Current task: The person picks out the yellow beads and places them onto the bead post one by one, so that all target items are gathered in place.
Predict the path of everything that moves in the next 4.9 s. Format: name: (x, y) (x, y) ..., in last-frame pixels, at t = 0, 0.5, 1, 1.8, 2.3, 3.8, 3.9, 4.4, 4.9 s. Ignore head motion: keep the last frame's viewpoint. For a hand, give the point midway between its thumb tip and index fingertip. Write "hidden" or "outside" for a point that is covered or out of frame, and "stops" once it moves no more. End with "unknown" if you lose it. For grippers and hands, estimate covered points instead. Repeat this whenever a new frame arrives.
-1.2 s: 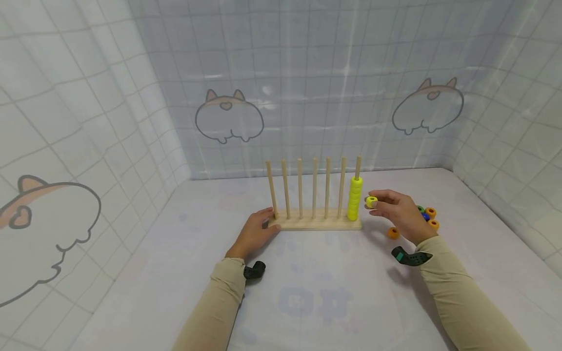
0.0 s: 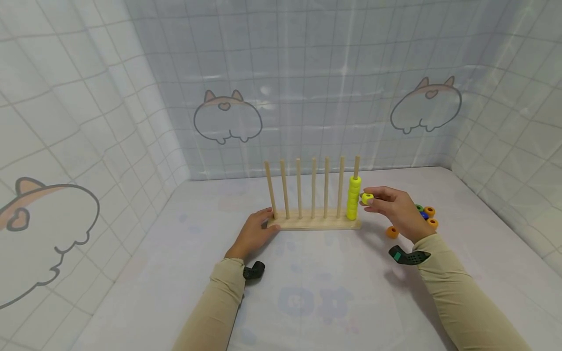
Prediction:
yellow bead: (367, 199) (367, 196) (372, 190) (372, 165) (367, 153) (357, 153) stops
right hand: (360, 197) (361, 194) (365, 188) (365, 163) (360, 150) (351, 151) (350, 151) (350, 154) (350, 156)

